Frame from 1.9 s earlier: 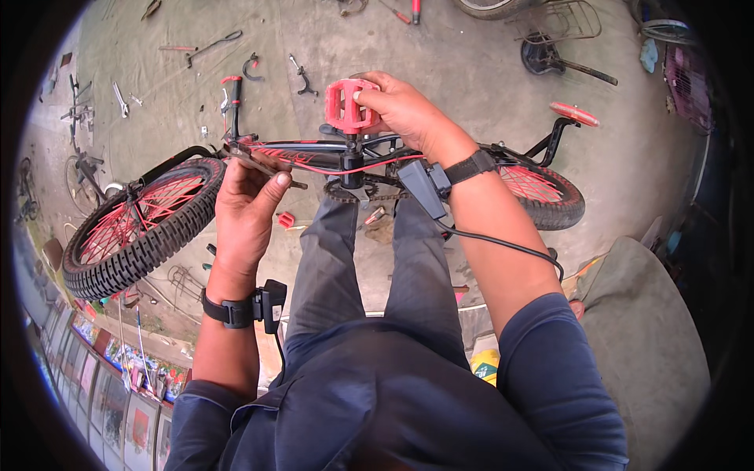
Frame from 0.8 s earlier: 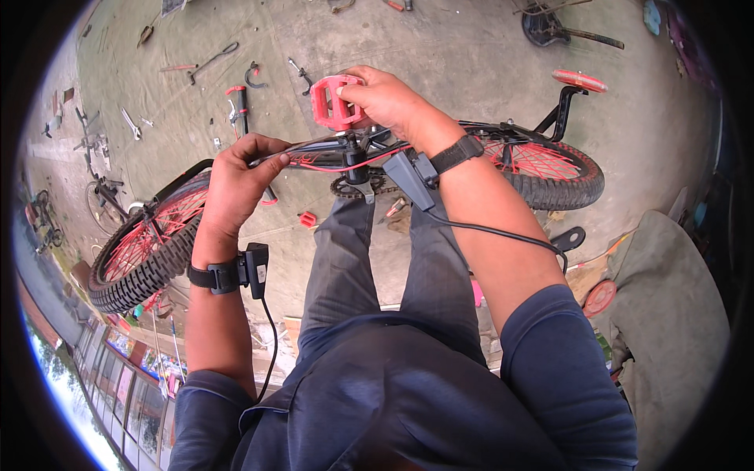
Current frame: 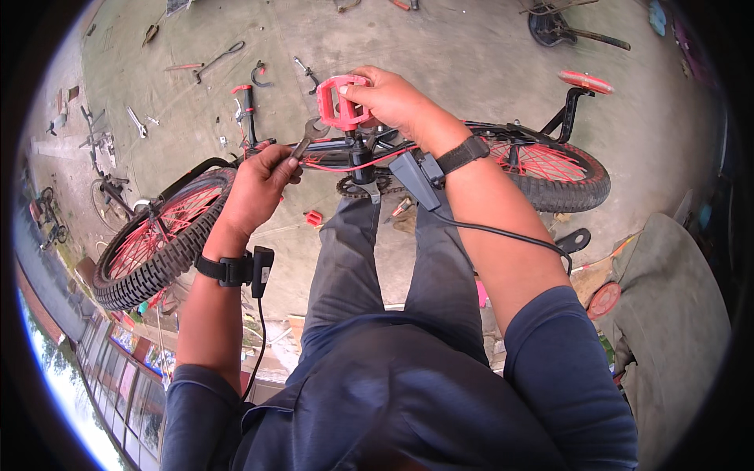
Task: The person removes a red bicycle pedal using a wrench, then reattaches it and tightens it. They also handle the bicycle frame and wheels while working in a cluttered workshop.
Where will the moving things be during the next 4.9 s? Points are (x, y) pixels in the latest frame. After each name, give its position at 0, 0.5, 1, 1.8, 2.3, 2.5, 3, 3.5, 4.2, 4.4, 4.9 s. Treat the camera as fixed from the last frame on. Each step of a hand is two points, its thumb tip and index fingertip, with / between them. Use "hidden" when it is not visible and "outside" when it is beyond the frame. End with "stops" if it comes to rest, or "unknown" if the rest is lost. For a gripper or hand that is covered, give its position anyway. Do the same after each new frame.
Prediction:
metal open-ended wrench: (296, 153) (298, 157) (293, 139) (303, 144) (296, 142) (296, 139) (300, 134) (296, 132) (295, 131) (292, 133) (300, 129)
red bicycle pedal: (344, 102) (348, 102) (345, 101) (344, 102) (329, 105) (331, 103) (333, 97) (330, 96) (340, 97) (334, 98) (343, 97)
left hand: (294, 160)/(298, 161) (300, 162)/(304, 151) (308, 139)/(307, 127) (295, 138)/(295, 137) (271, 130)/(282, 128) (273, 126)/(284, 125) (280, 118)/(287, 114) (273, 116)/(279, 117) (265, 111)/(264, 117) (260, 112)/(263, 118) (283, 106)/(278, 119)
right hand: (338, 89)/(342, 81) (343, 86)/(346, 80) (339, 86)/(343, 80) (338, 87)/(341, 82) (326, 90)/(329, 83) (318, 86)/(325, 86) (311, 81)/(325, 85) (307, 78)/(320, 84) (317, 79)/(338, 83) (312, 82)/(336, 83) (350, 88)/(348, 86)

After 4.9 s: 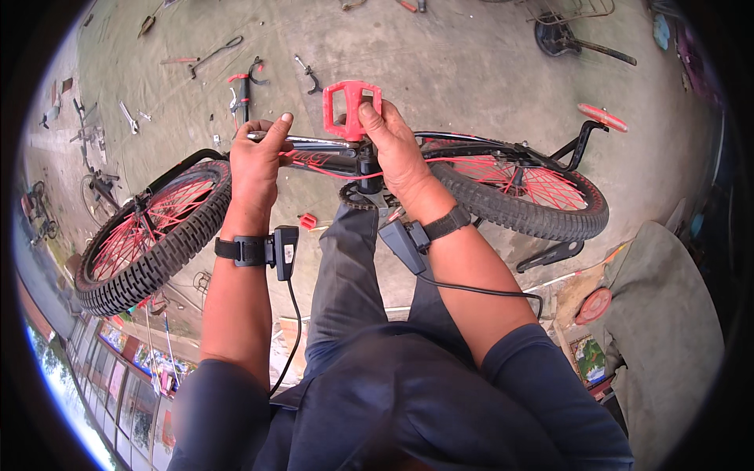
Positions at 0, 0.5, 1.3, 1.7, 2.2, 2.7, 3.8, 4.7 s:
metal open-ended wrench: (303, 140) (333, 143) (322, 150) (318, 156) (307, 151) (305, 150) (340, 162) hidden
red bicycle pedal: (352, 110) (372, 107) (362, 110) (361, 113) (347, 110) (342, 108) (373, 105) (386, 111)
red and black child's bicycle: (368, 164) (372, 165) (375, 165) (372, 164) (362, 159) (362, 158) (380, 161) (383, 171)
left hand: (285, 115)/(279, 128) (331, 155)/(310, 152) (328, 156)/(307, 150) (328, 162)/(307, 157) (303, 157)/(299, 145) (308, 152)/(300, 146) (326, 176)/(334, 155) (349, 163)/(352, 159)
right hand: (362, 102)/(357, 96) (346, 81)/(371, 93) (340, 81)/(352, 92) (361, 171)/(358, 143) (339, 142)/(339, 135) (329, 143)/(334, 136) (379, 165)/(373, 128) (406, 146)/(388, 142)

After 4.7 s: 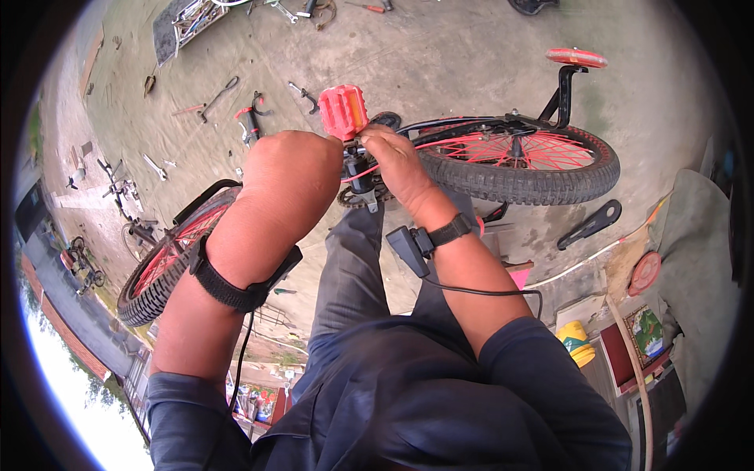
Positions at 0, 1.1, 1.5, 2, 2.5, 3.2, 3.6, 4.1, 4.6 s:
metal open-ended wrench: hidden (332, 149) (318, 172) (337, 158) (330, 150) (326, 156) (324, 159) (323, 181) (310, 161)
left hand: (309, 165)/(313, 161) (321, 157)/(327, 146) (310, 188)/(314, 170) (312, 182)/(323, 168) (314, 163)/(323, 153) (342, 147)/(344, 141) (332, 167)/(337, 166) (338, 169)/(335, 175) (321, 163)/(322, 156)
right hand: (368, 138)/(355, 138) (356, 104)/(349, 102) (353, 108)/(345, 107) (344, 115)/(350, 108) (350, 109)/(347, 106) (364, 112)/(353, 114) (363, 115)/(353, 120) (364, 147)/(354, 124) (372, 137)/(360, 121)

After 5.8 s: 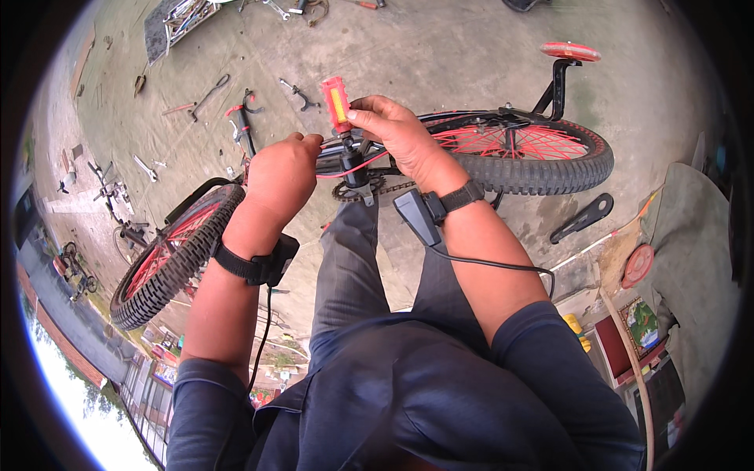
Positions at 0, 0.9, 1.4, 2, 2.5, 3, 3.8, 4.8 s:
metal open-ended wrench: (323, 142) (314, 144) (319, 146) (317, 137) (311, 148) (309, 152) hidden (309, 174)
left hand: (306, 155)/(314, 145) (309, 155)/(310, 146) (299, 165)/(312, 144) (303, 148)/(314, 138) (305, 160)/(309, 151) (288, 173)/(303, 152) (326, 142)/(328, 141) (322, 181)/(312, 163)
right hand: (351, 111)/(343, 111) (368, 107)/(353, 108) (366, 105)/(353, 109) (366, 106)/(352, 108) (365, 107)/(350, 109) (364, 107)/(350, 110) (367, 107)/(353, 110) (357, 130)/(345, 123)

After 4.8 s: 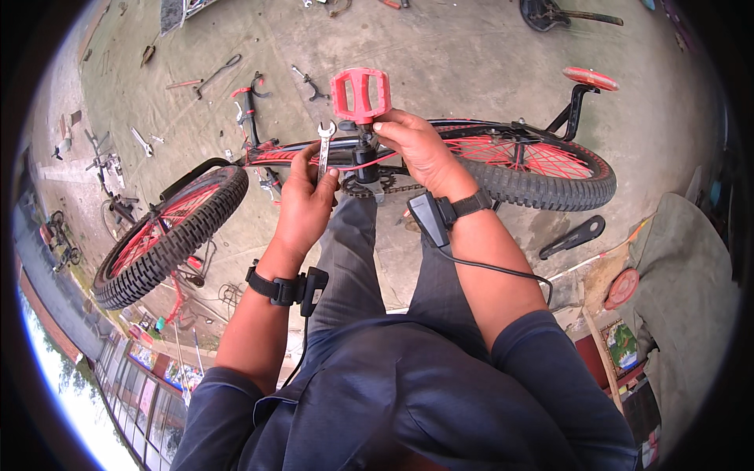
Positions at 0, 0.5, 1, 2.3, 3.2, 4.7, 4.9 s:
metal open-ended wrench: (323, 162) (366, 207) (366, 205) (357, 159) (323, 147) (332, 157) (315, 144)
left hand: (335, 171)/(327, 152) (373, 222)/(363, 199) (364, 235)/(352, 207) (366, 150)/(358, 143) (339, 137)/(335, 136) (351, 145)/(341, 145) (318, 136)/(326, 141)
right hand: (378, 124)/(365, 116) (376, 179)/(363, 188) (399, 164)/(387, 172) (394, 195)/(388, 202) (404, 174)/(390, 178) (357, 94)/(370, 84) (358, 93)/(367, 83)

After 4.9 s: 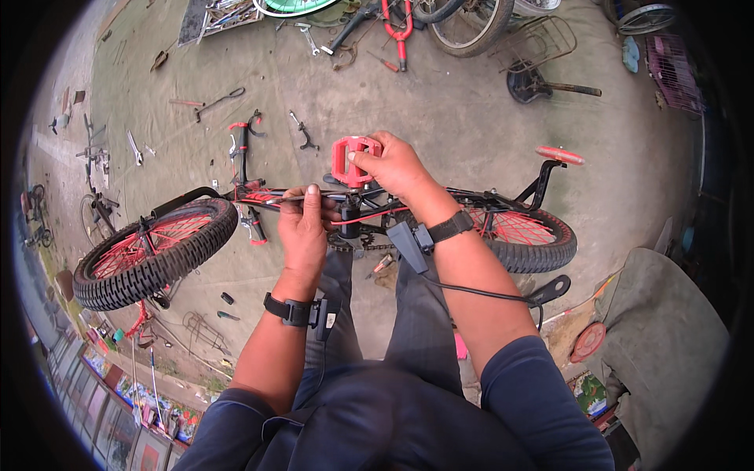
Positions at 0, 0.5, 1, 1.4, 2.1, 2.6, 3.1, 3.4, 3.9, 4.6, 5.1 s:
metal open-ended wrench: (309, 197) (299, 199) (353, 209) (343, 189) (366, 204) (338, 188) (319, 189) (376, 195) (312, 187) (315, 203) (306, 194)
left hand: (313, 189)/(319, 195) (293, 186)/(303, 193) (367, 200)/(349, 198) (332, 175)/(342, 182) (375, 196)/(354, 193) (327, 177)/(343, 184) (329, 177)/(333, 185) (371, 195)/(357, 189) (306, 176)/(322, 183) (337, 190)/(335, 194) (303, 181)/(315, 186)
right hand: (353, 155)/(361, 146) (352, 154)/(360, 145) (360, 148)/(366, 142) (367, 147)/(373, 139) (368, 146)/(373, 140) (368, 147)/(372, 141) (368, 146)/(373, 140) (368, 145)/(373, 137) (359, 147)/(365, 140) (351, 149)/(359, 138) (351, 148)/(358, 138)

